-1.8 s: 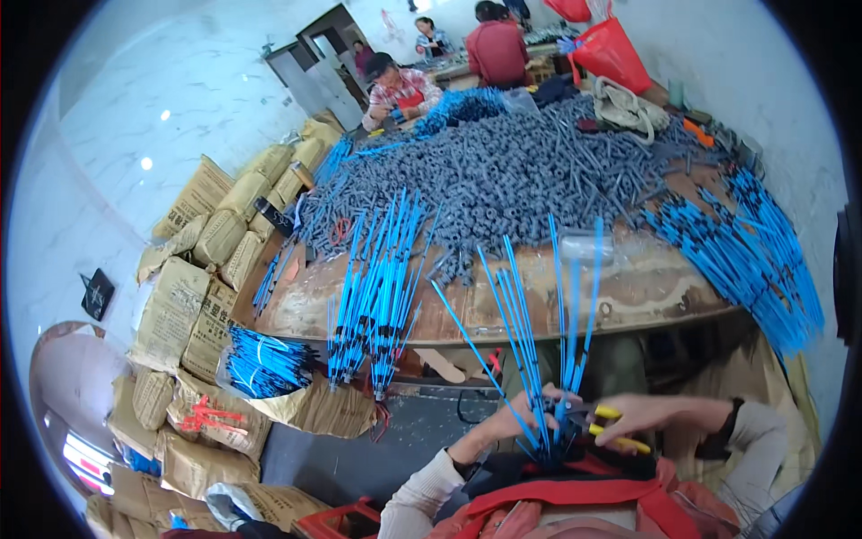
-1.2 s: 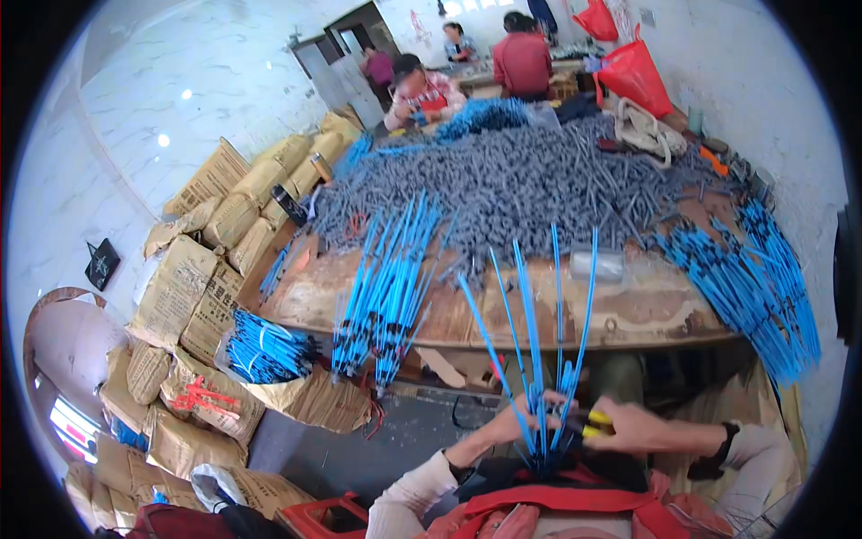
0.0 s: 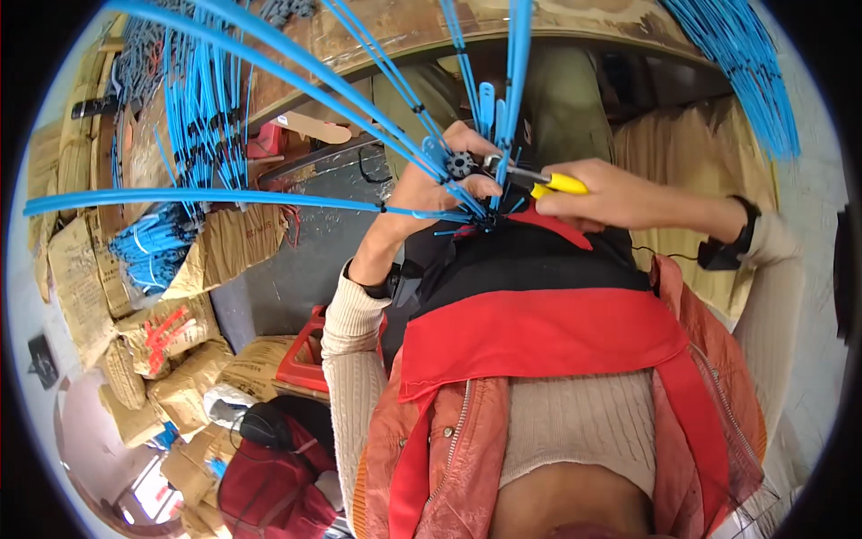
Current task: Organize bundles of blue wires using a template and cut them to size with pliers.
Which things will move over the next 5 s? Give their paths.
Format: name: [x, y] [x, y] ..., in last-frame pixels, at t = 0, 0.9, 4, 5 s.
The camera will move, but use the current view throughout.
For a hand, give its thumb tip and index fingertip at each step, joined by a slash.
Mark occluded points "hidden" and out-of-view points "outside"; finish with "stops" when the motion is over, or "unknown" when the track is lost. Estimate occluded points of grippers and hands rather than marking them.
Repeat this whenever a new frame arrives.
yellow-handled pliers: [547, 182] [551, 171] outside outside
blue rib assembly with gray hub: [458, 135] [480, 110] hidden hidden
right hand: [536, 195]/[562, 210] [554, 179]/[547, 151] unknown

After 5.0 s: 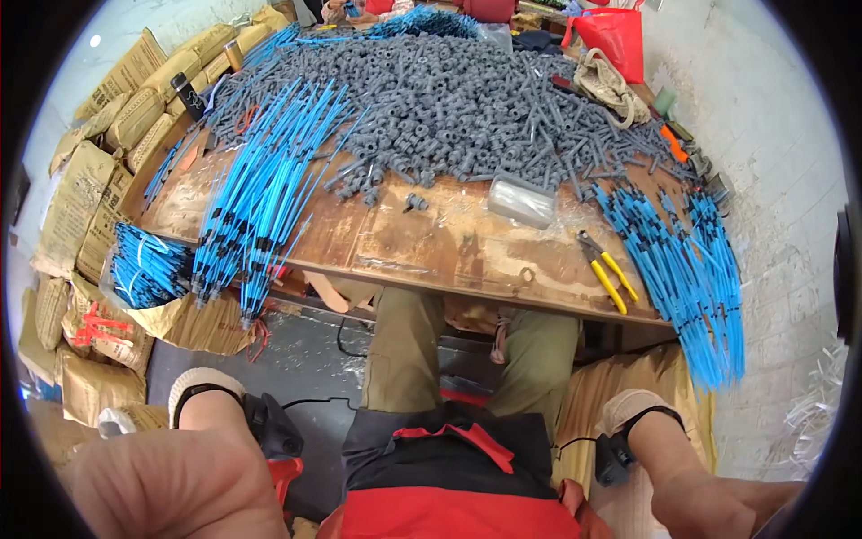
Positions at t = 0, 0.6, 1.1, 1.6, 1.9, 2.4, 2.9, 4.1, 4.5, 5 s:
bunch of black-tipped blue ribs: hidden hidden hidden hidden hidden hidden hidden [499, 309] [458, 276] [474, 259]

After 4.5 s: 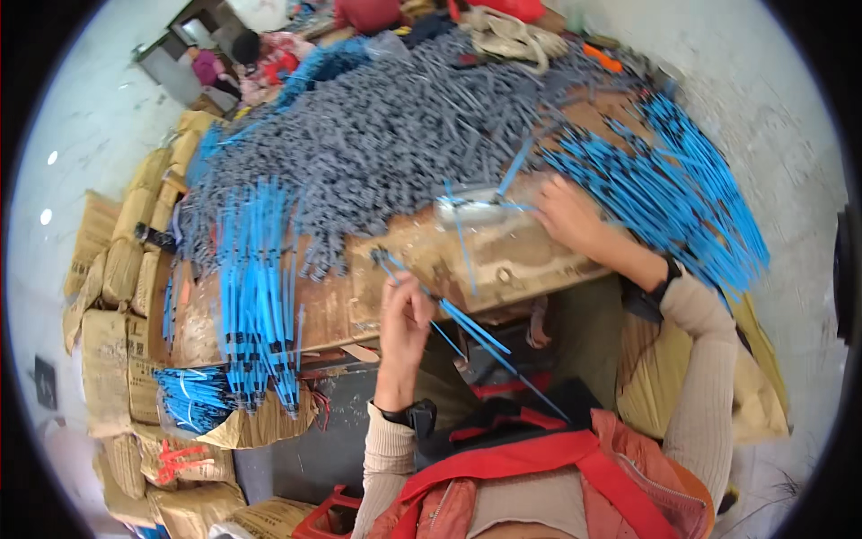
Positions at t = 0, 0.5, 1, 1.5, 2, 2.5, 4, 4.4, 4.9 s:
bunch of black-tipped blue ribs: [442, 305] [442, 291] [376, 367] [465, 370] [472, 369] [472, 318] [473, 341] [465, 317] [470, 316]
left hand: [409, 285]/[405, 279] [417, 257]/[422, 245] [335, 351]/[323, 336] [474, 329]/[490, 305] [449, 366]/[473, 349] [475, 315]/[483, 305] [480, 324]/[482, 305] [466, 301]/[471, 292] [479, 301]/[485, 295]
right hand: [536, 214]/[541, 208] [525, 264]/[504, 247] [474, 347]/[457, 335] [549, 381]/[539, 378] [625, 194]/[629, 195] [624, 151]/[628, 148] [518, 263]/[476, 261] [621, 164]/[623, 152] [640, 121]/[640, 117]

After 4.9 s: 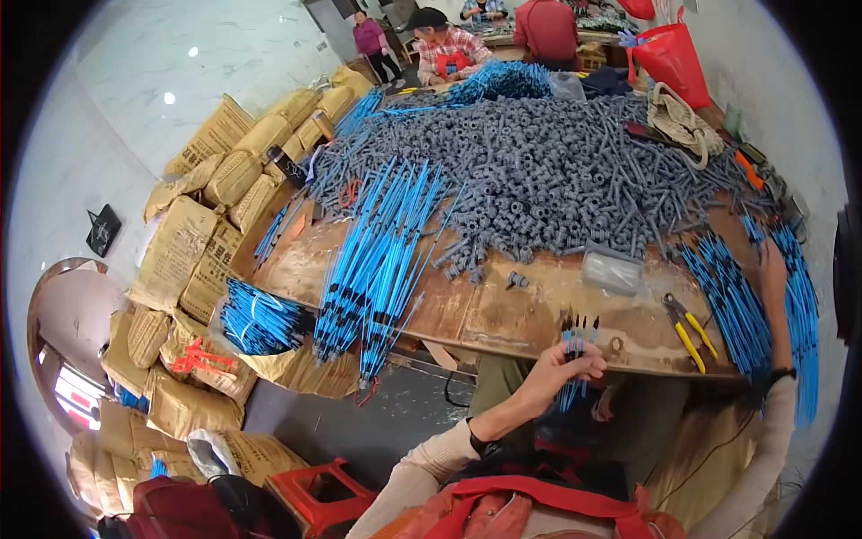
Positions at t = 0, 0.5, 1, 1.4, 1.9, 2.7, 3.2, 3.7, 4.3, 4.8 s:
bunch of black-tipped blue ribs: [575, 367] [555, 369] [535, 361] [622, 340] [541, 361] [559, 336] [582, 297] [638, 385] [571, 321] [546, 399]
left hand: [589, 357]/[595, 354] [569, 360]/[576, 355] [544, 342]/[548, 331] [655, 284]/[658, 271] [493, 331]/[509, 320] [576, 284]/[579, 286] [593, 243]/[602, 253] [647, 344]/[657, 351] [588, 259]/[591, 247] [574, 389]/[568, 344]
right hand: [765, 246]/[765, 242] [750, 247]/[748, 227] [706, 257]/[700, 226] [678, 306]/[685, 279] [731, 369]/[733, 354] [733, 340]/[735, 333] [704, 326]/[696, 316] [730, 258]/[730, 248] [695, 267]/[709, 260] [596, 408]/[606, 396]

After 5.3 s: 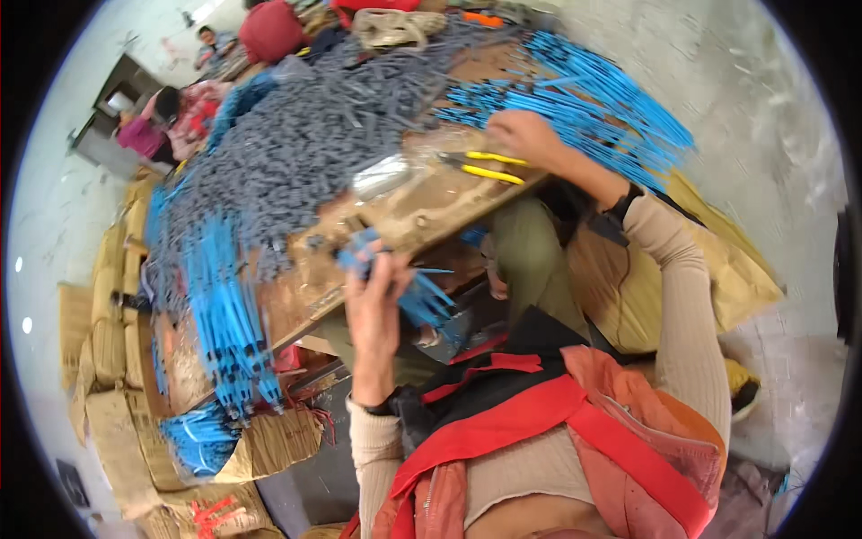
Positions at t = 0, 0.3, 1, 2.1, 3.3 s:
bunch of black-tipped blue ribs: [401, 279] [405, 264] [394, 275] [312, 285] [367, 260]
left hand: [380, 254]/[380, 244] [418, 254]/[420, 250] [403, 259]/[406, 253] [276, 253]/[271, 252] [359, 236]/[362, 215]
right hand: [493, 133]/[494, 128] [495, 102]/[502, 100] [477, 51]/[483, 57] [417, 203]/[376, 179] [472, 86]/[477, 77]

